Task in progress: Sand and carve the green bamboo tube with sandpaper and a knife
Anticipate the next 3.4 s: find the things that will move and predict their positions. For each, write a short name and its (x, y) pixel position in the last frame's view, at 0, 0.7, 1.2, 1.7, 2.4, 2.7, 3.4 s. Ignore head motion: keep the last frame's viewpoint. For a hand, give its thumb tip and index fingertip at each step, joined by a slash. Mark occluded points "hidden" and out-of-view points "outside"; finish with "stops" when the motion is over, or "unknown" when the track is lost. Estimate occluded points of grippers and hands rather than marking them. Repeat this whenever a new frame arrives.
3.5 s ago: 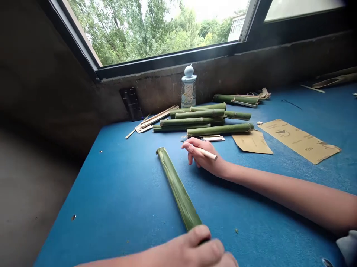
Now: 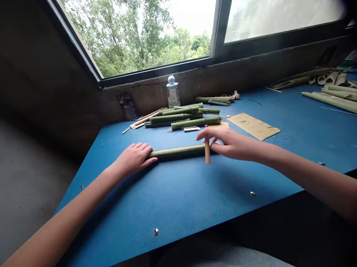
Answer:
green bamboo tube: (181, 153) (169, 155) (169, 155) (169, 155) (169, 155) (169, 155) (174, 161)
wooden-handled carving knife: (207, 147) (196, 143) (195, 141) (195, 140) (197, 141) (194, 133) (200, 142)
left hand: (158, 161)/(153, 156) (128, 111)/(124, 112) unknown
right hand: (211, 145)/(198, 143) (196, 142)/(191, 147) (194, 140)/(190, 145) (195, 141)/(190, 143) (196, 141)/(189, 143) (197, 139)/(189, 125) (202, 143)/(194, 142)

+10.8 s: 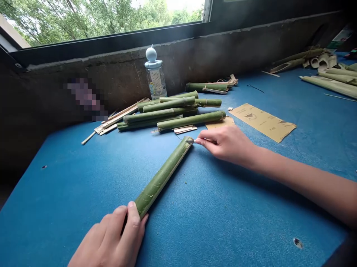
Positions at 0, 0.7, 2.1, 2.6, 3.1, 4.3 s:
wooden-handled carving knife: (203, 143) (200, 151) (203, 147) (202, 148) (196, 155) (197, 157)
left hand: (137, 223)/(136, 204) (136, 222)/(138, 207) (133, 233)/(140, 212) unknown
right hand: (196, 146)/(203, 151) (195, 152)/(206, 157) (198, 147)/(208, 152) (198, 147)/(208, 153) (195, 150)/(204, 154) (193, 158)/(204, 162)

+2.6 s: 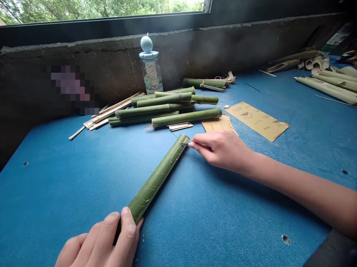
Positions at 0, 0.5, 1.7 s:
wooden-handled carving knife: (197, 146) (190, 153) (192, 155)
right hand: (193, 145)/(203, 151) (190, 148)/(199, 152) (188, 156)/(199, 160)

